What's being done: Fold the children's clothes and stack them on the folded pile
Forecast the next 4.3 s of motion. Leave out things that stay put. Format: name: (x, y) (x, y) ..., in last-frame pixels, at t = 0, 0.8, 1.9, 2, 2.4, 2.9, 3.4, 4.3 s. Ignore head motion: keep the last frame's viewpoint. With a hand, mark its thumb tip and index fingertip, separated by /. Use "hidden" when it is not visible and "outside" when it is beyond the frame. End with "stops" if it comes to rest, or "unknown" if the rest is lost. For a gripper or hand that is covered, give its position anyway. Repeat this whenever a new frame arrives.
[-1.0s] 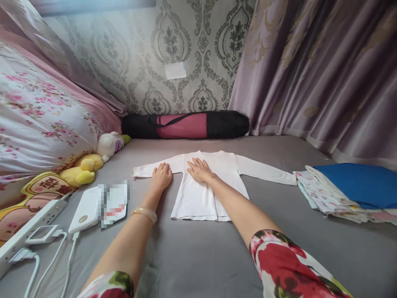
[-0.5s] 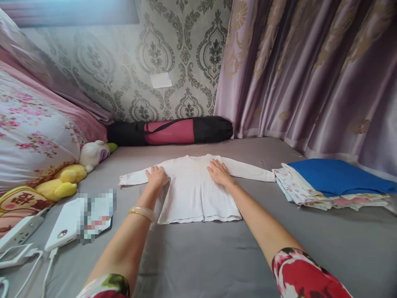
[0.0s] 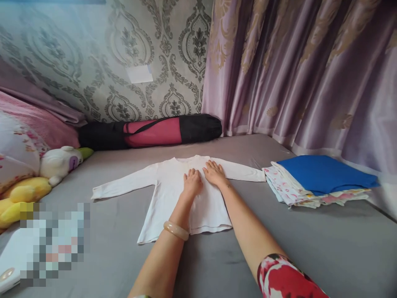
left hand: (198, 179)/(200, 176) (199, 179)/(200, 174) (211, 171)/(210, 163) (211, 172)/(211, 163) (217, 173)/(212, 160) (212, 165)/(209, 161) (186, 164)/(184, 166) (177, 164)/(178, 161)
right hand: (204, 169)/(206, 163) (250, 171)/(248, 166) (241, 151)/(242, 145) (242, 150)/(243, 144) (238, 147)/(240, 142) (216, 152)/(215, 147) (208, 151)/(205, 153) (217, 157)/(213, 156)

